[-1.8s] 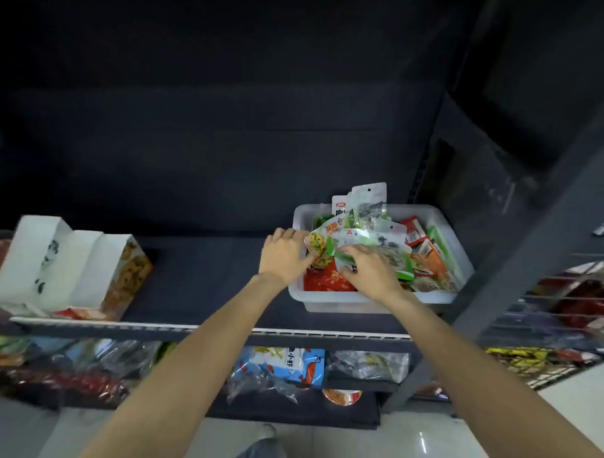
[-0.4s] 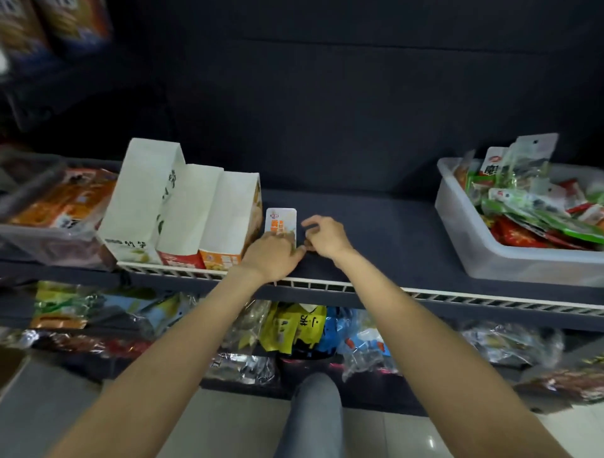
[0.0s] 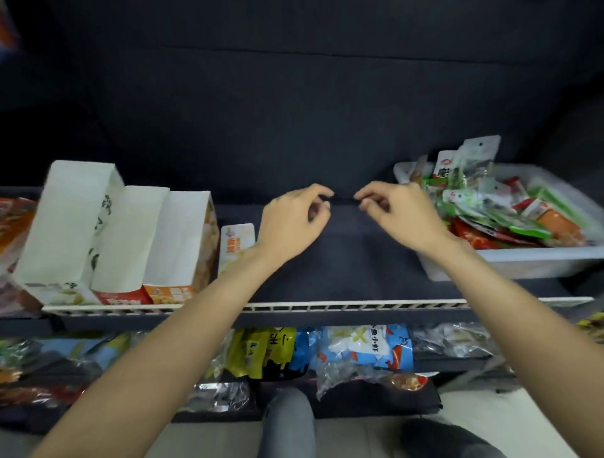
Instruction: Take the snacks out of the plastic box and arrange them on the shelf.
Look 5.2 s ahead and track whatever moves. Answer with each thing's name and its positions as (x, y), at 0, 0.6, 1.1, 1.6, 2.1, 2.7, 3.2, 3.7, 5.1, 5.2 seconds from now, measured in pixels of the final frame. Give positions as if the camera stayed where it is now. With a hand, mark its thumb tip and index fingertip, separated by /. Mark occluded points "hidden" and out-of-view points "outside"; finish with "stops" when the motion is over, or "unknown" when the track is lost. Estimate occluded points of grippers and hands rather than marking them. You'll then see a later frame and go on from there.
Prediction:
white and orange snack packet: hidden (417, 175) (426, 155) (284, 239) (243, 243) stops
green panda snack packet: hidden hidden hidden hidden hidden hidden (470, 203) (519, 158) (428, 252) (428, 252)
left hand: (325, 202)/(331, 193) (418, 174)/(413, 168) (414, 142)/(401, 138) (290, 267)/(277, 243) (244, 261)/(236, 234) (437, 187)/(442, 170) (473, 212)/(460, 192) (508, 165)/(486, 153) (447, 227)/(432, 200) (447, 228)/(430, 201)
right hand: (365, 201)/(355, 198) (422, 204)/(424, 178) (440, 173)/(457, 138) (291, 253)/(289, 232) (261, 244)/(257, 231) (469, 195)/(462, 182) (473, 210)/(482, 206) (552, 139)/(534, 140) (482, 214)/(473, 196) (472, 219)/(460, 201)

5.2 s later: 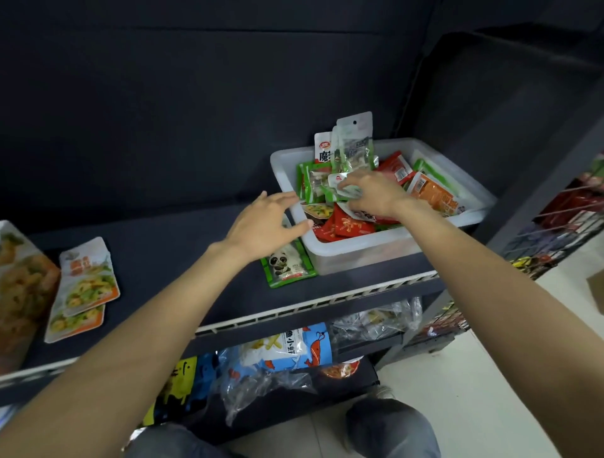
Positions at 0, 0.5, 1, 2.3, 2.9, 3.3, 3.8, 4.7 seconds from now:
green panda snack packet: (347, 187) (332, 187) (305, 156) (250, 268) (250, 268) (250, 268) (234, 262) (242, 265)
green panda snack packet: hidden hidden hidden (343, 194) (349, 186) (253, 178) (269, 253) (284, 270)
left hand: (312, 220)/(299, 191) (326, 201)/(323, 170) (291, 173)/(288, 166) (326, 196)/(331, 172) (329, 164)/(336, 162) (245, 210)/(259, 189) (237, 270)/(232, 245) (309, 209)/(318, 193)
right hand: (350, 203)/(339, 185) (348, 193)/(347, 188) (338, 105)/(338, 105) (368, 208)/(360, 188) (362, 192)/(362, 171) (277, 182)/(253, 179) (260, 279)/(268, 255) (376, 213)/(369, 191)

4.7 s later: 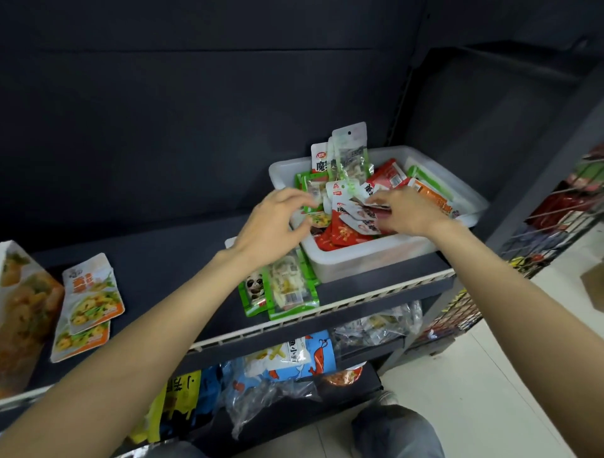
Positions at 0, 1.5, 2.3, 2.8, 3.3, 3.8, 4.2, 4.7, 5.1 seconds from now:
white and orange snack packet: (93, 293) (98, 289) (105, 288) stops
red and white konjac packet: (363, 210) (179, 300) (176, 297) (176, 297) (176, 297) (158, 301) (164, 304) stops
red and white konjac packet: hidden hidden (346, 219) (376, 186) (236, 233) (188, 302) (197, 296) (208, 286) (208, 286)
left hand: (310, 218)/(318, 203) (151, 314)/(150, 299) (330, 220)/(335, 200) (360, 172)/(353, 179) (226, 229)/(220, 208) (176, 313)/(178, 293) (179, 313)/(170, 292) (260, 230)/(268, 216) (352, 240)/(336, 195)
right hand: (374, 219)/(367, 199) (193, 290)/(203, 269) (343, 223)/(355, 203) (388, 170)/(385, 173) (243, 236)/(256, 207) (189, 304)/(211, 280) (201, 297)/(210, 281) (291, 223)/(281, 213) (346, 234)/(351, 194)

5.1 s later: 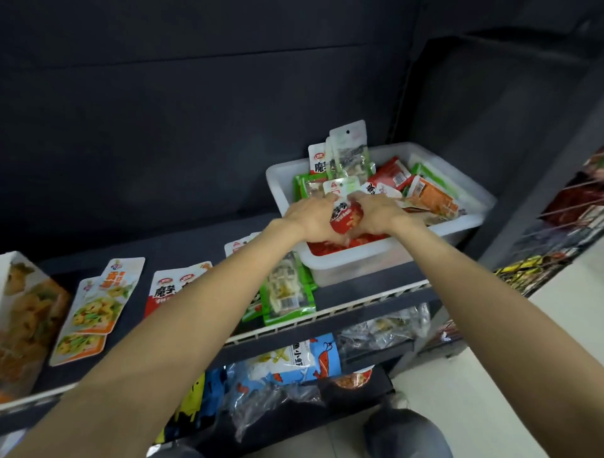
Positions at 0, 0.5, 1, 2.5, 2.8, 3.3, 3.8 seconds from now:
red and white konjac packet: (345, 215) (388, 193) (232, 218) (160, 277) stops
red and white konjac packet: hidden (347, 224) (332, 234) (340, 208) (287, 184) (193, 264) (190, 265)
left hand: (349, 243)/(333, 197) (353, 244)/(332, 225) (230, 231)/(224, 211) (347, 211)/(340, 194) (277, 187)/(288, 177) (167, 305)/(173, 283) (180, 271)/(186, 254)
right hand: (344, 237)/(350, 196) (397, 197)/(391, 176) (229, 230)/(247, 193) (350, 219)/(355, 198) (295, 193)/(303, 173) (202, 262)/(210, 243) (203, 263)/(198, 250)

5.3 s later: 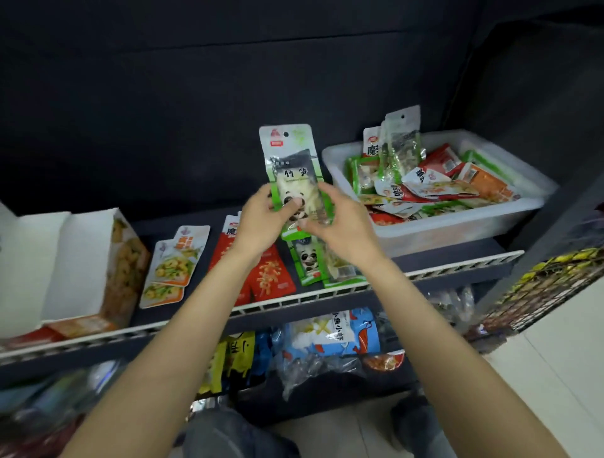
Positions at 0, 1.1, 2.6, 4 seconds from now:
green panda snack packet: (295, 179) (320, 210) stops
white and orange snack packet: hidden (380, 186) (245, 204) (160, 260)
left hand: (299, 198)/(292, 187) (359, 181)/(370, 161) (239, 243)/(236, 219) (298, 199)/(307, 190)
right hand: (299, 222)/(316, 176) (397, 187)/(390, 170) (249, 210)/(241, 206) (325, 199)/(312, 184)

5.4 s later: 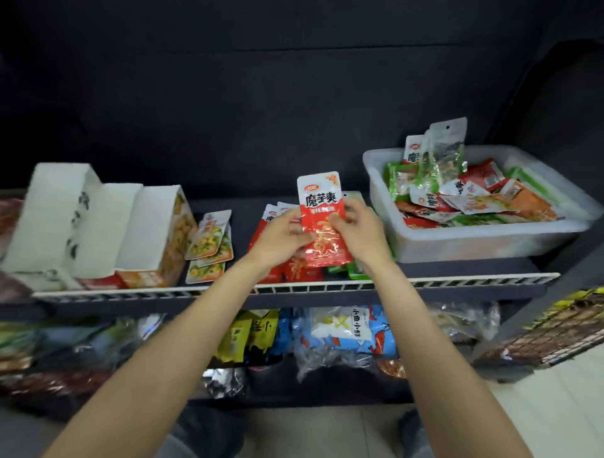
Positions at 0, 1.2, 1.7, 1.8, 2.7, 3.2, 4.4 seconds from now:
red and white konjac packet: (324, 219) (267, 250) stops
red and white konjac packet: hidden (428, 206) (425, 189) (418, 178) (273, 222) (261, 217) (261, 217)
red and white konjac packet: hidden (420, 220) (420, 220) (420, 220) (420, 220) hidden (382, 157)
left hand: (317, 233)/(314, 217) (417, 220)/(428, 201) (424, 168)/(422, 173) (411, 159)/(412, 167) (264, 239)/(259, 221) (316, 180)/(321, 170) (383, 174)/(376, 159)
right hand: (327, 216)/(332, 201) (427, 219)/(434, 205) (455, 181)/(440, 177) (456, 168)/(442, 163) (277, 222)/(282, 218) (360, 193)/(352, 190) (391, 159)/(396, 147)

